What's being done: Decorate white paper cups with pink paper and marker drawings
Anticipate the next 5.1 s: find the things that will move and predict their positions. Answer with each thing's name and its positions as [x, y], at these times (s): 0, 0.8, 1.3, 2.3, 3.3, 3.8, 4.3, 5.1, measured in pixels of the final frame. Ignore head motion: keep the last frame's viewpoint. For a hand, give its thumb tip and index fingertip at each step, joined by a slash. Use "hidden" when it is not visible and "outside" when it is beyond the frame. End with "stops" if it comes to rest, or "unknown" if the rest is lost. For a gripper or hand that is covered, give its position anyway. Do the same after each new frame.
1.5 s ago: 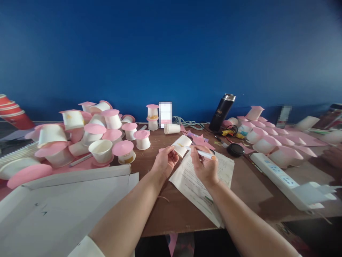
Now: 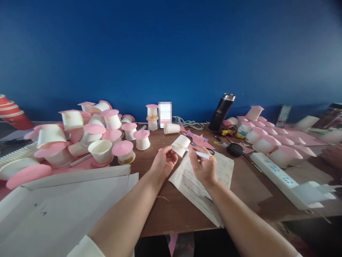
white marker with orange end: [201, 154] [203, 154] [201, 154] [203, 154] [207, 144] [203, 147] [200, 155] [199, 154]
left hand: [172, 147]/[169, 147] [171, 146]/[169, 147] [171, 146]/[168, 147] [171, 147]/[169, 147] [173, 146]/[170, 147] [188, 153]/[185, 151] [180, 147]/[171, 147] [178, 148]/[172, 147]
right hand: [191, 149]/[188, 149] [193, 148]/[191, 148] [191, 149]/[188, 149] [193, 148]/[190, 149] [203, 139]/[201, 135] [194, 141]/[195, 139] [191, 150]/[187, 146] [191, 149]/[187, 147]

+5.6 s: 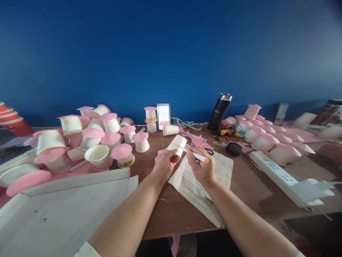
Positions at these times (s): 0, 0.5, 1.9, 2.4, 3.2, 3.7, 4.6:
white paper cup with yellow drawings: [178, 145] [178, 145] [180, 147] [180, 147] [183, 144] [188, 149] [178, 147]
white marker with orange end: [197, 156] [198, 156] [200, 156] [199, 156] [206, 145] [205, 147] [199, 155]
right hand: [189, 151]/[185, 149] [189, 151]/[185, 150] [190, 150]/[186, 150] [190, 150]/[186, 151] [202, 139]/[199, 137] [199, 139]/[194, 139] [191, 151]/[187, 147]

